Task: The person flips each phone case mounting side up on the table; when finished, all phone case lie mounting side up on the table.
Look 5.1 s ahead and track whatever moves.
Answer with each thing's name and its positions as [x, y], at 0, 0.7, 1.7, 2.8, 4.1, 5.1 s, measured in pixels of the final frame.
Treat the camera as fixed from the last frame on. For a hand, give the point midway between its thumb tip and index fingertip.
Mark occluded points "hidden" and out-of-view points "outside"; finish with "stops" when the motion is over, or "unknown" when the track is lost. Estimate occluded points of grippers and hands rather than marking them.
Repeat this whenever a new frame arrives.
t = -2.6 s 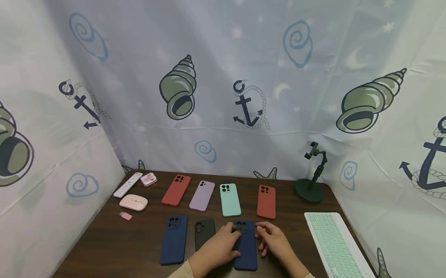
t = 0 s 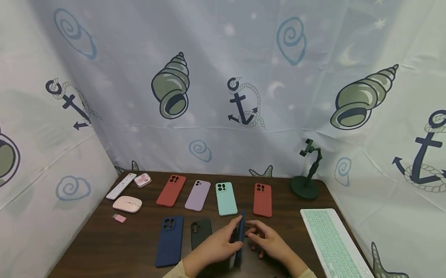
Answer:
left hand: [238, 227] [233, 229] [231, 235] [191, 211] [196, 223] [198, 219]
right hand: [242, 227] [244, 228] [247, 226] [207, 216] [204, 223] [206, 220]

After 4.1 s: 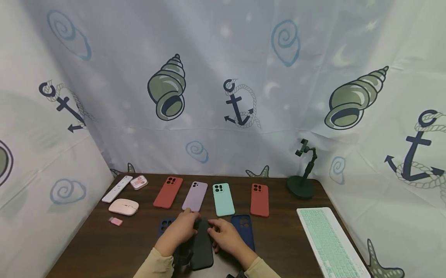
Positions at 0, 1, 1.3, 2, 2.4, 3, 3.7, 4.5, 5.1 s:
black phone case: [202, 244] [201, 240] [201, 240] [201, 239] [200, 240] [199, 237] [203, 238] [204, 238] [207, 228]
left hand: [194, 224] [196, 221] [200, 218] [200, 214] [197, 214] [190, 216] [188, 224] [191, 219] [165, 217]
right hand: [202, 224] [203, 221] [203, 219] [200, 221] [199, 227] [201, 228] [203, 226] [206, 226] [186, 230]

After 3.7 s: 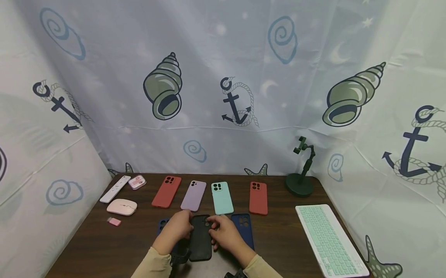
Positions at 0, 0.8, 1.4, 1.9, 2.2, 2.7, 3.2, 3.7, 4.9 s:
black phone case: [201, 238] [202, 238] [205, 224] stops
navy blue phone case: [163, 225] [163, 225] [163, 225] [163, 225] [174, 233] [172, 236] stops
left hand: [187, 224] [189, 219] [163, 216] [154, 223] [161, 224] [161, 224] [161, 224] [161, 225] [167, 215]
right hand: [202, 225] [205, 225] [184, 230] [177, 229] [178, 231] [177, 231] [177, 230] [175, 228] [170, 230]

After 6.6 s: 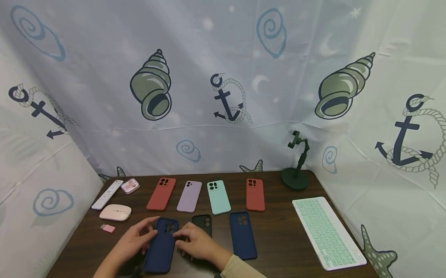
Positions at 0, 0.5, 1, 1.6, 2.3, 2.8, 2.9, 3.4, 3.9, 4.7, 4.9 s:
left hand: [154, 224] [155, 229] [154, 228] [154, 210] [160, 191] [159, 199] [158, 200] [160, 201] [163, 202] [161, 200] [160, 198]
right hand: [169, 240] [169, 237] [168, 235] [169, 219] [165, 198] [167, 197] [166, 198] [165, 198] [165, 199] [167, 196] [167, 196]

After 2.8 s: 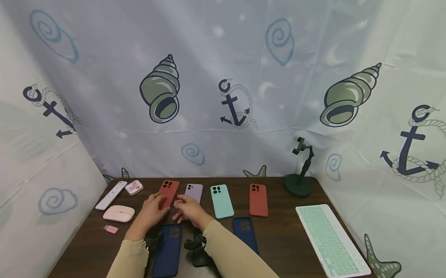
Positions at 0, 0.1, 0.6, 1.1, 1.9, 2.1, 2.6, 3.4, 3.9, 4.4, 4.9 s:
left hand: [163, 201] [162, 202] [164, 203] [166, 204] [165, 202] [163, 200] [161, 196] [156, 195] [153, 197] [153, 198] [157, 204]

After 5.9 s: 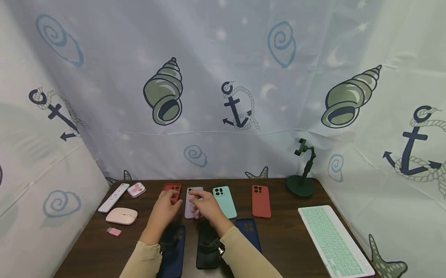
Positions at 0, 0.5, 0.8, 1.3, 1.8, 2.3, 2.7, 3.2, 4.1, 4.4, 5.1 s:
lavender phone case: [193, 202] [193, 202] [193, 202] [197, 200] stops
left hand: [174, 196] [184, 203] [186, 208] [187, 210] [188, 209] [188, 208] [190, 206] [193, 205] [184, 198] [182, 199] [182, 208]
right hand: [183, 196] [199, 202] [200, 205] [199, 206] [200, 205] [199, 202] [199, 202] [197, 203] [197, 207] stops

